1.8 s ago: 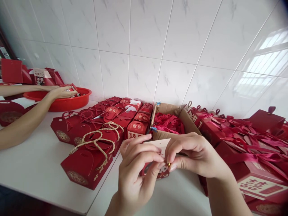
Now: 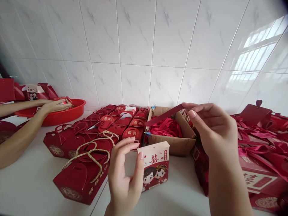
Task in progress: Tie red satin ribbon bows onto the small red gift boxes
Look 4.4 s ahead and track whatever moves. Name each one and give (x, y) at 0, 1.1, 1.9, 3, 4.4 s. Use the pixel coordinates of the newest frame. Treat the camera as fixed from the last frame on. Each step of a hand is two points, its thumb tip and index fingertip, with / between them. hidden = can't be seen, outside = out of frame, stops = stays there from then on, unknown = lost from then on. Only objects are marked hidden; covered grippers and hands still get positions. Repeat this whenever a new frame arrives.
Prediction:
red and cream gift box with cartoon wedding couple: (154, 166) (146, 189) stops
short dark red ribbon: (166, 115) (137, 157) (141, 157) (142, 163) (99, 160)
left hand: (140, 155)/(138, 146) (138, 166)/(140, 160) (139, 168)/(140, 159) (145, 170)/(147, 162) (97, 159)/(95, 161)
right hand: (188, 113)/(190, 113) (144, 168)/(145, 165) (143, 170)/(144, 165) (151, 160)/(153, 159) (152, 176)/(156, 175)

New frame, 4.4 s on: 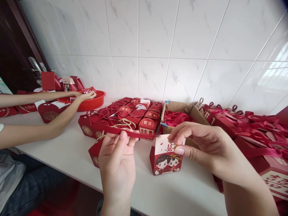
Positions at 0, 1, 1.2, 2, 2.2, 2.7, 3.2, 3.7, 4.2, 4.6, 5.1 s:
short dark red ribbon: (128, 133) (162, 142) (162, 141) (165, 141) (164, 140) (165, 142) (167, 140) (184, 142) (199, 172) (200, 192) (190, 174)
small gold stud fastener: hidden hidden hidden (170, 144) (170, 144) (172, 145) (188, 139) (203, 134) hidden hidden hidden
left hand: (127, 132)/(125, 134) (163, 148)/(167, 156) (162, 149)/(166, 158) (160, 150)/(163, 145) (158, 151)/(164, 146) (159, 150)/(163, 146) (160, 151)/(168, 146) (161, 137)/(159, 133) (169, 137)/(165, 133) (170, 136)/(168, 136) (168, 142)/(171, 136)
right hand: (175, 151)/(179, 151) (167, 152)/(170, 150) (167, 153)/(170, 150) (169, 154)/(173, 150) (169, 151)/(173, 151) (170, 152)/(176, 152) (171, 151)/(174, 147) (204, 140)/(206, 130) (205, 162)/(205, 168) (195, 180)/(195, 182) (186, 173)/(186, 170)

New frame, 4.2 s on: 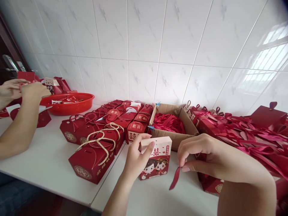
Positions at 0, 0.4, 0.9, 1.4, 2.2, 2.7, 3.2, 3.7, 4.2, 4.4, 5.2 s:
red and cream gift box with cartoon wedding couple: (155, 159) (155, 159) (156, 158) (159, 156) (156, 153) (148, 156) (145, 156) (156, 150) (150, 165) (139, 163) (142, 160)
short dark red ribbon: (176, 176) (180, 196) (173, 178) (175, 163) (166, 158) (148, 148) (146, 147) (147, 140) (121, 146) (121, 154) (129, 171)
left hand: (154, 142)/(152, 138) (154, 141)/(154, 141) (153, 146)/(157, 140) (149, 147)/(156, 146) (146, 141)/(148, 137) (141, 148)/(140, 142) (141, 151)/(141, 144) (147, 146)/(142, 138) (111, 141)/(106, 139) (117, 144)/(104, 138) (142, 157)/(139, 159)
right hand: (183, 166)/(182, 173) (176, 185)/(176, 187) (169, 177)/(169, 175) (177, 162)/(175, 159) (167, 151)/(168, 150) (152, 144)/(148, 146) (150, 141)/(149, 143) (153, 130)/(161, 129) (149, 153)/(155, 150) (148, 166)/(150, 168) (151, 174)/(154, 175)

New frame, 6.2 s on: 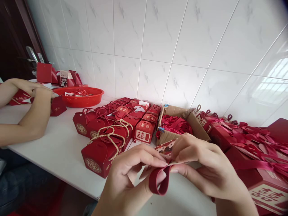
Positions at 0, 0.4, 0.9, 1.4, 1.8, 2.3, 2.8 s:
red and cream gift box with cartoon wedding couple: (165, 152) (164, 146) (166, 143) (166, 143) (165, 144) (165, 143) (169, 141)
short dark red ribbon: (158, 181) (159, 180) (158, 181) (158, 181) (154, 176) (155, 176) (157, 183)
left hand: (165, 174)/(168, 171) (159, 173)/(163, 170) (164, 173)/(164, 174) (165, 175)/(164, 174) (169, 169)/(163, 159) (170, 171)/(157, 158) (170, 177)/(169, 170)
right hand: (174, 169)/(177, 171) (177, 162)/(174, 171) (182, 161)/(176, 175) (182, 162)/(176, 176) (180, 162)/(174, 176) (179, 166)/(178, 183) (181, 163)/(182, 177)

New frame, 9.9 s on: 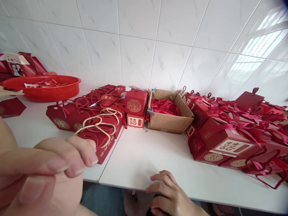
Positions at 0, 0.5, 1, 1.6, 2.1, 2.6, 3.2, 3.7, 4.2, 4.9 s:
small red hexagonal gift box: (136, 102) (136, 102) (139, 100) (135, 99) (135, 119) (144, 137) (146, 134) (145, 136) (145, 147) (147, 148)
long red satin ribbon: hidden hidden hidden hidden hidden hidden (164, 103) hidden hidden (169, 152)
right hand: (152, 207)/(154, 207) (151, 204)/(152, 207) (146, 208)/(149, 207) (162, 191)/(151, 178) (163, 187)/(155, 174) (170, 171)/(163, 171) (171, 97)/(168, 98) unknown

